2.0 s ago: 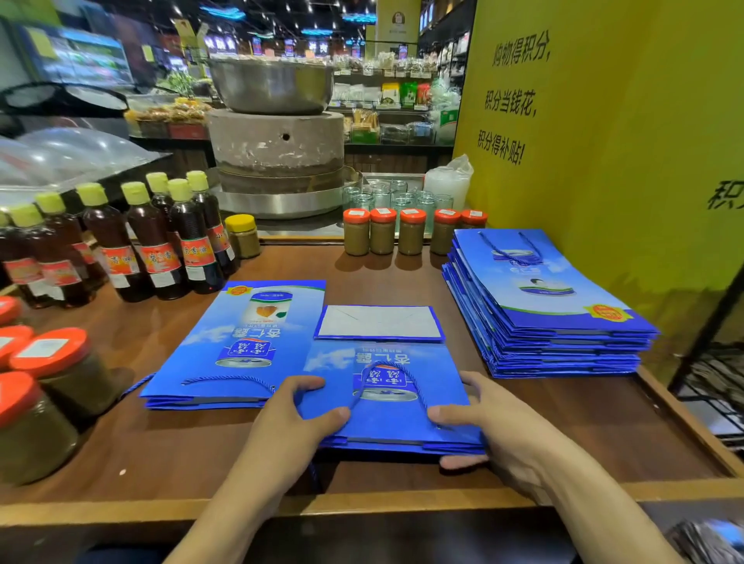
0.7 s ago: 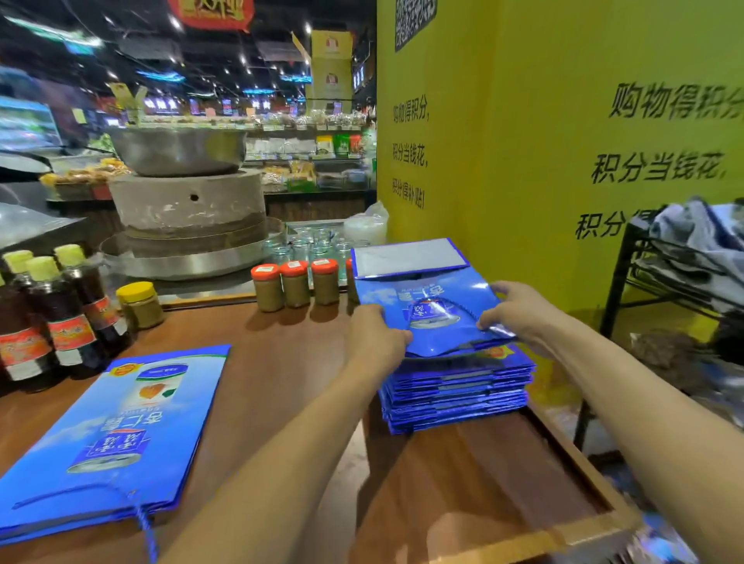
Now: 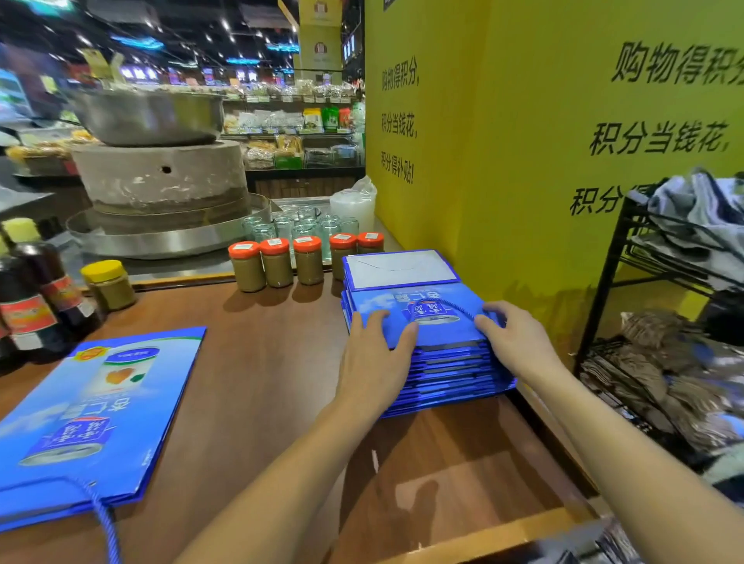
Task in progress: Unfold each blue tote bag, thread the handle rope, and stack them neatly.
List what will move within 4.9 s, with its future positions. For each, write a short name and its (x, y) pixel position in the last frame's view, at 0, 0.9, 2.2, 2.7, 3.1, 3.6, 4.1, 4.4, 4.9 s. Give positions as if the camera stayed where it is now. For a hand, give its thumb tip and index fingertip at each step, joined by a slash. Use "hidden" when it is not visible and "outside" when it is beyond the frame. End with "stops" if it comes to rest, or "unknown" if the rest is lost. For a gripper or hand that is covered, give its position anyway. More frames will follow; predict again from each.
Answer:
blue paper tote bag: (416, 302) (416, 309) (400, 300) stops
blue paper tote bag: (93, 413) (93, 413) (103, 416) (185, 394) (223, 380) (238, 373) (234, 372) (235, 373) (220, 370)
blue handle rope: (84, 486) (84, 486) (165, 469) (231, 447) (251, 454) (255, 372) (246, 371) (244, 384) (243, 394)
left hand: (414, 320)/(391, 311) (388, 349)/(377, 337) (6, 509)/(27, 463) (78, 459)/(113, 433) (145, 436)/(161, 417) (124, 424)/(160, 393) (109, 423)/(152, 391) (113, 429)/(158, 387) (162, 442)/(165, 421)
right hand: (481, 316)/(483, 307) (508, 341)/(495, 328) (121, 454)/(159, 420) (202, 441)/(222, 420) (192, 492)/(238, 498) (198, 406)/(228, 393) (195, 400)/(193, 404) (192, 409)/(188, 409) (195, 413)/(191, 417)

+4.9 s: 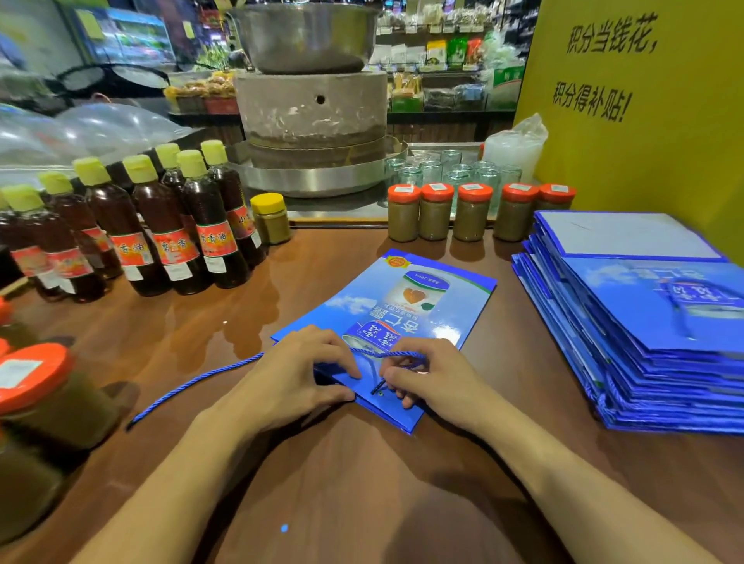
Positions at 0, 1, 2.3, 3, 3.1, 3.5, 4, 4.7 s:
blue handle rope: (409, 355) (415, 369) (408, 365) (402, 366) (408, 362) (430, 323) (408, 312) (405, 336)
left hand: (357, 397)/(360, 375) (365, 384)/(363, 377) (376, 385)/(373, 382) (363, 376)/(360, 378) (366, 373)/(357, 364) (362, 380)/(358, 374) (372, 388)/(377, 369) (367, 381)/(371, 368)
right hand: (387, 372)/(385, 376) (397, 378)/(401, 374) (393, 374)/(399, 363) (392, 356)/(400, 368) (407, 333)/(405, 359) (438, 312)/(424, 340) (395, 299)/(407, 326) (391, 319)/(413, 315)

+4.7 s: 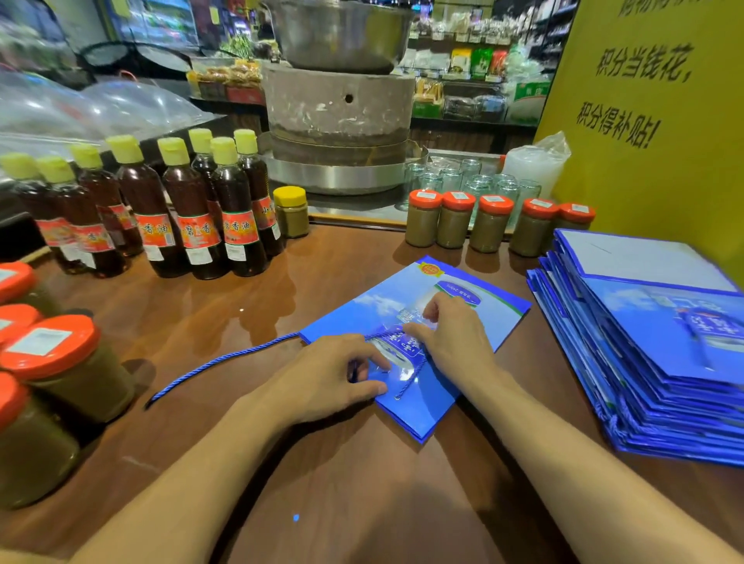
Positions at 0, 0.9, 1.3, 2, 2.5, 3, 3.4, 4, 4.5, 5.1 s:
blue paper tote bag: (416, 335) (429, 306) (373, 270) (384, 321) (382, 356) (414, 406) (432, 408) (447, 425) stops
blue handle rope: (219, 359) (200, 369) (324, 390) (415, 387) (433, 336) (437, 385) (405, 409) (416, 430) stops
left hand: (382, 381)/(387, 368) (352, 336)/(356, 329) (317, 296)/(324, 283) (330, 347)/(333, 335) (312, 379)/(315, 351) (331, 364)/(314, 372) (354, 365)/(320, 350) (351, 352)/(341, 345) (357, 349)/(348, 347) (372, 347)/(368, 357)
right hand: (407, 321)/(429, 320) (429, 346)/(448, 293) (430, 344)/(443, 333) (396, 348)/(387, 371) (464, 310)/(463, 301) (460, 327)/(451, 306) (403, 317)/(397, 321) (380, 340)/(378, 341) (384, 334)/(384, 335) (388, 333)/(376, 304)

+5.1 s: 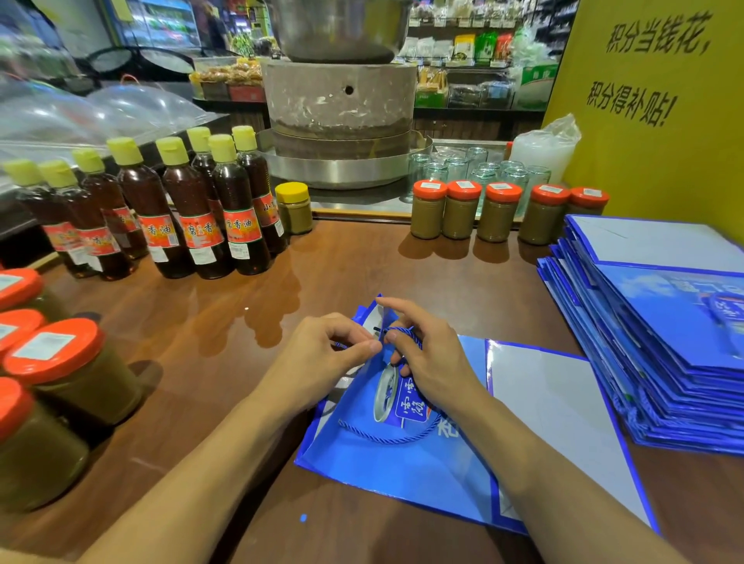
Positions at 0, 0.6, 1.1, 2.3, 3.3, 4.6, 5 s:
blue paper tote bag: (459, 424) (459, 423) (459, 422) (459, 420) (454, 394) (419, 424) (410, 397)
blue handle rope: (430, 428) (429, 431) (429, 431) (413, 402) (426, 368) (393, 413) (383, 373)
left hand: (377, 343)/(374, 353) (370, 331)/(377, 323) (369, 324)/(369, 330) (360, 333)/(357, 353) (330, 334)/(321, 354) (276, 377)/(273, 375) (290, 421)/(314, 400)
right hand: (394, 328)/(380, 298) (390, 331)/(392, 327) (394, 328)/(385, 326) (403, 320)/(399, 317) (422, 334)/(424, 331) (394, 490)/(427, 529) (450, 447)/(507, 407)

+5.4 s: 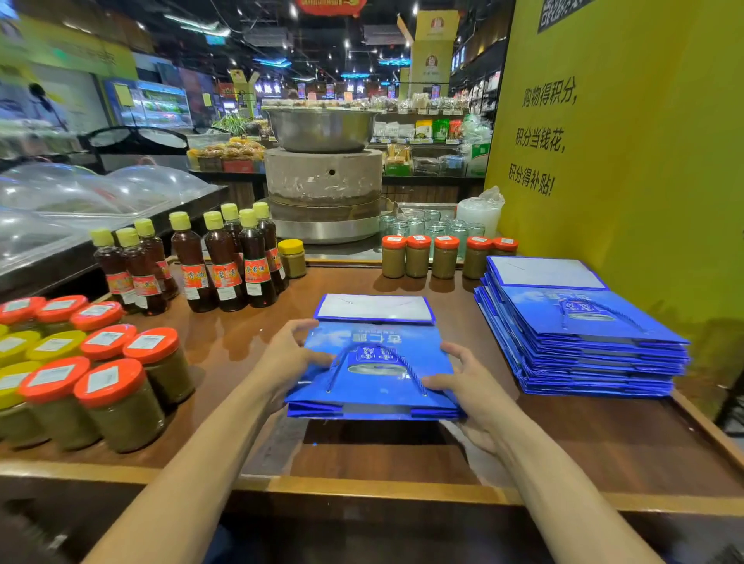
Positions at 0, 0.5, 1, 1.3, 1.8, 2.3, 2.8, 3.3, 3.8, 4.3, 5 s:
blue paper tote bag: (374, 355) (388, 387) (386, 380) (384, 382) (385, 380) (389, 384) (398, 370) (410, 286) (412, 357) (416, 347) (574, 283)
blue handle rope: hidden hidden hidden hidden hidden hidden hidden (402, 308) (400, 325) (393, 311) (545, 259)
blue handle rope: (372, 345) (387, 382) (389, 383) (389, 383) (389, 383) (389, 383) (399, 366) hidden hidden hidden hidden
left hand: (332, 364)/(319, 328) (342, 385)/(349, 375) (386, 398)/(361, 367) (386, 405)/(360, 370) (388, 402)/(361, 372) (306, 413)/(340, 387) (324, 389)/(340, 367) (329, 262)/(336, 273) (354, 382)/(351, 358) (371, 365)/(355, 372) (540, 284)/(515, 285)
right hand: (419, 382)/(435, 349) (446, 380)/(454, 372) (413, 386)/(426, 383) (415, 397)/(426, 372) (415, 397)/(427, 373) (484, 392)/(473, 376) (465, 386)/(456, 369) (449, 335)/(458, 322) (449, 371)/(452, 350) (452, 346)/(467, 334) (612, 293)/(655, 294)

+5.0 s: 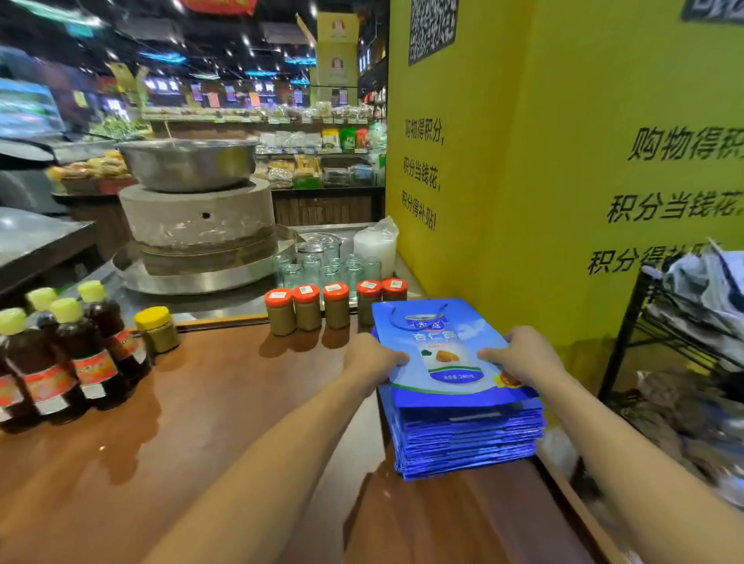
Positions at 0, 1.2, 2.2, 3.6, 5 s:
blue paper tote bag: (444, 351) (439, 360) (330, 420) (272, 425) (279, 464)
stack of blue tote bags: (459, 419) (449, 408) (330, 482) (263, 377) (271, 392)
blue handle rope: (416, 328) (418, 342) (311, 397) (256, 442) (265, 465)
left hand: (411, 358)/(389, 359) (413, 381)/(412, 391) (292, 444)/(300, 459) (249, 439)/(246, 394) (243, 439)/(235, 408)
right hand: (480, 355)/(513, 359) (466, 375)/(485, 392) (363, 430)/(368, 443) (320, 411)/(345, 368) (314, 430)/(326, 403)

